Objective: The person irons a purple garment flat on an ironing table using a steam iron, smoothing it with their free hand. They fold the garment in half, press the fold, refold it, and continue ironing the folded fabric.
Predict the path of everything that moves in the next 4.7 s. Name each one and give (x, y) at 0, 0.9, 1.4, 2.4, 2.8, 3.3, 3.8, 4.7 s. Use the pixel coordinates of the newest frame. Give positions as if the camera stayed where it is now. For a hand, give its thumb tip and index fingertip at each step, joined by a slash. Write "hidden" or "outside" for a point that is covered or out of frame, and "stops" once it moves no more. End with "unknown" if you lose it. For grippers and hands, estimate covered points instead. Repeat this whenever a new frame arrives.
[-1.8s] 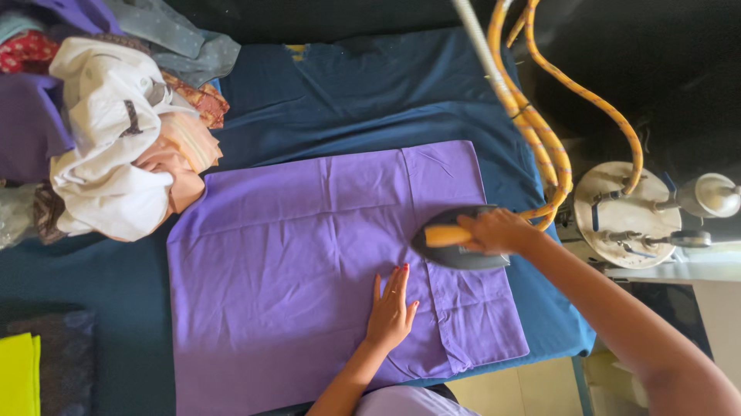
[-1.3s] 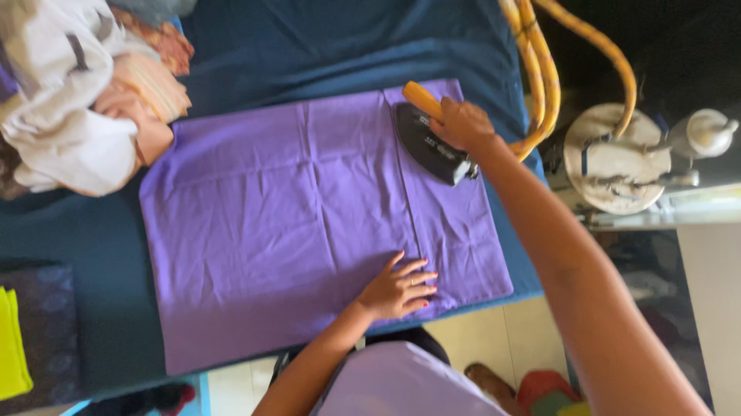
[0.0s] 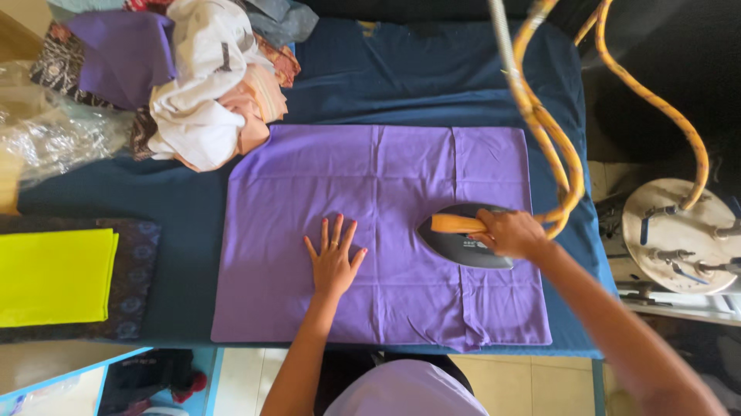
black steam iron with orange handle: (468, 236) (414, 167) (371, 171) (282, 167) (279, 186) (288, 229) (286, 249) (350, 287)
left hand: (364, 251)/(352, 223) (363, 249)/(353, 224) (275, 168)/(276, 144) (247, 201)/(233, 177) (246, 230)/(223, 208) (234, 257)/(225, 248) (232, 280)/(222, 285) (243, 282)/(205, 276)
right hand: (470, 237)/(482, 221) (414, 147)/(435, 150) (371, 152)/(393, 154) (271, 146)/(297, 143) (273, 175)/(296, 167) (283, 236)/(292, 214) (285, 251)/(287, 235) (352, 294)/(354, 270)

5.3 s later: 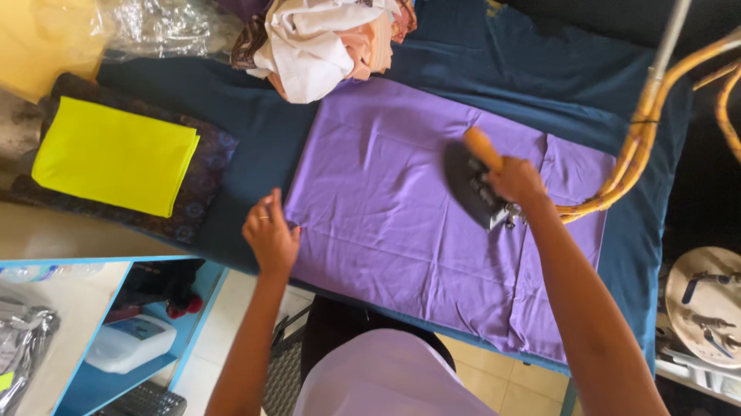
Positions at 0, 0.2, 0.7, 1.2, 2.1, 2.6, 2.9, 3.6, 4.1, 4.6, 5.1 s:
black steam iron with orange handle: (478, 181) (453, 210) (439, 191) (409, 153) (375, 174) (371, 156) (371, 237) (476, 213) (467, 287) (508, 190) (418, 281)
left hand: (303, 230)/(280, 195) (370, 208)/(366, 177) (366, 197)/(356, 167) (314, 184)/(305, 156) (316, 132)/(315, 140) (306, 190)/(296, 178) (296, 205)/(287, 204) (360, 232)/(351, 205) (357, 232)/(343, 202) (356, 232)/(344, 202) (305, 201)/(280, 181)
right hand: (487, 171)/(500, 164) (462, 209)/(469, 195) (446, 186)/(451, 171) (414, 142)/(426, 132) (381, 173)/(389, 161) (376, 148)/(385, 139) (382, 248)/(378, 234) (489, 208)/(497, 202) (481, 288)/(484, 279) (520, 179)/(534, 178) (428, 296)/(434, 279)

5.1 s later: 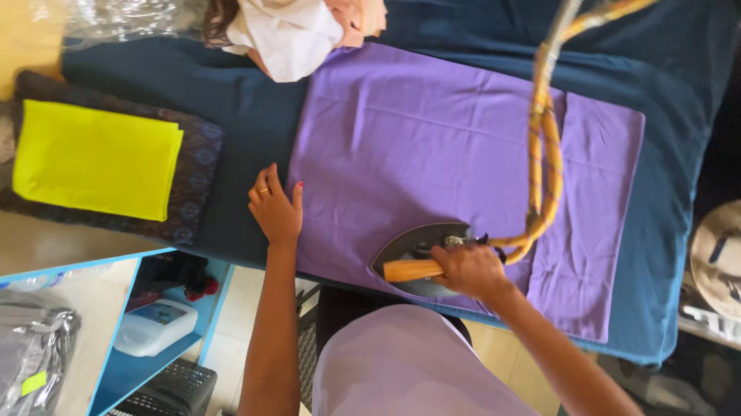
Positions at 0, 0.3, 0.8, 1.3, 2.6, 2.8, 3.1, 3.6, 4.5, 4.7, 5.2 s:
black steam iron with orange handle: (425, 260) (399, 207) (344, 236) (358, 160) (502, 152) (480, 167) (466, 164) (430, 133) (342, 163) (359, 174) (444, 189)
left hand: (300, 184)/(272, 165) (296, 198)/(285, 205) (265, 176)/(269, 170) (297, 194)/(287, 165) (364, 181)/(359, 149) (404, 181)/(407, 145) (401, 151)/(401, 114) (340, 146)/(331, 110) (285, 165)/(289, 161) (293, 182)/(290, 181) (311, 199)/(297, 194)
right hand: (436, 276)/(442, 257) (402, 202)/(417, 193) (356, 250)/(357, 236) (369, 154)/(386, 149) (510, 146)/(524, 131) (488, 168)/(490, 153) (472, 156)/(493, 152) (431, 120)/(450, 111) (327, 165)/(350, 157) (348, 171)/(374, 162) (448, 179)/(465, 171)

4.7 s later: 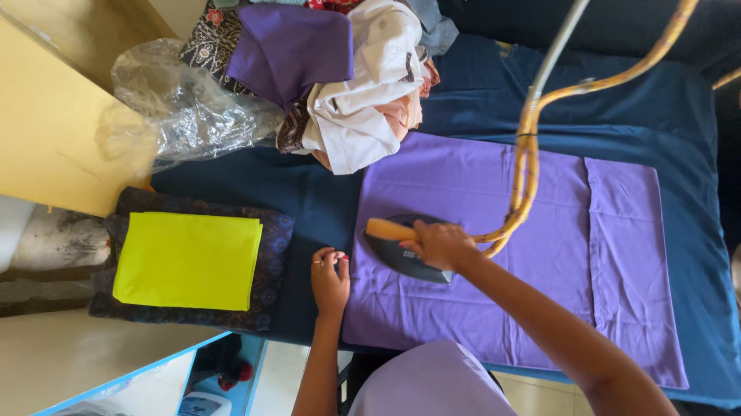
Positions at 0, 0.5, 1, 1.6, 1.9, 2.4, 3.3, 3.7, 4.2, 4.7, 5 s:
black steam iron with orange handle: (410, 246) (487, 251) (427, 284) (434, 312) (500, 274) (542, 187) (603, 293) (606, 231) (600, 245) (599, 307) (582, 295)
left hand: (344, 258)/(340, 258) (362, 272)/(348, 270) (352, 269)/(347, 272) (370, 274)/(358, 257) (397, 283)/(377, 255) (440, 294)/(434, 266) (523, 278)/(511, 243) (528, 291)/(519, 253) (527, 290)/(518, 253) (523, 285)/(517, 249) (472, 296)/(470, 263)
right hand: (401, 245)/(420, 234) (491, 242)/(502, 232) (420, 281)/(442, 268) (428, 325)/(445, 307) (504, 268)/(525, 262) (538, 163)/(557, 171) (611, 315)/(626, 296) (612, 220)/(632, 220) (611, 253)/(614, 244) (620, 325)/(617, 307) (601, 314)/(590, 295)

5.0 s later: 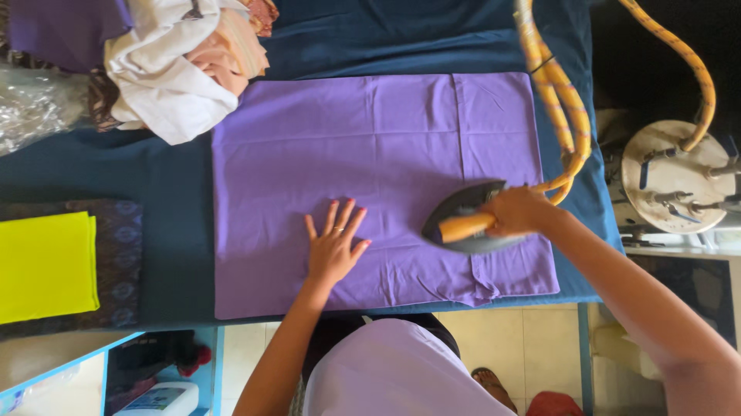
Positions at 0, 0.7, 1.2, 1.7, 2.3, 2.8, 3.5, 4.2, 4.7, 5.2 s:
black steam iron with orange handle: (474, 218) (426, 177) (408, 259) (403, 164) (386, 134) (351, 163) (295, 167) (302, 218) (398, 169) (343, 251)
left hand: (369, 241)/(361, 209) (239, 232)/(219, 210) (244, 223)/(231, 229) (236, 224)/(235, 232) (250, 206)/(240, 213) (255, 207)/(243, 205) (259, 200)/(249, 205) (256, 223)/(245, 228) (255, 226)/(242, 232) (248, 216)/(239, 226)
right hand: (490, 233)/(482, 217) (436, 168)/(446, 156) (423, 268)/(421, 254) (410, 150)/(427, 145) (387, 111)/(400, 113) (362, 158)/(364, 140) (302, 154)/(296, 135) (315, 219)/(305, 197) (412, 162)/(423, 149) (362, 262)/(349, 237)

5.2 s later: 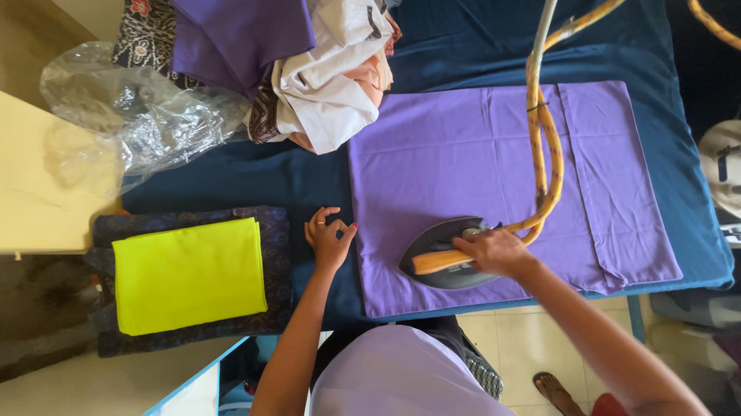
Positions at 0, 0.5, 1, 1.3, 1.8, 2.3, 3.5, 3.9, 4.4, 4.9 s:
black steam iron with orange handle: (450, 253) (402, 244) (486, 228) (502, 159) (504, 172) (560, 253) (582, 224) (586, 196) (562, 119) (547, 126)
left hand: (359, 223)/(348, 233) (336, 204)/(339, 200) (375, 247)/(358, 211) (384, 239)/(365, 205) (451, 222)/(443, 196) (443, 196)/(431, 177) (512, 223)/(511, 197) (511, 226)/(509, 201) (507, 206)/(496, 180) (475, 154)/(460, 123)
right hand: (471, 262)/(456, 239) (413, 245)/(396, 232) (508, 224)/(512, 214) (520, 144)/(529, 135) (514, 154)/(515, 146) (580, 248)/(565, 234) (604, 235)/(583, 215) (602, 198)/(602, 183) (584, 107)/(576, 92) (567, 120)/(556, 106)

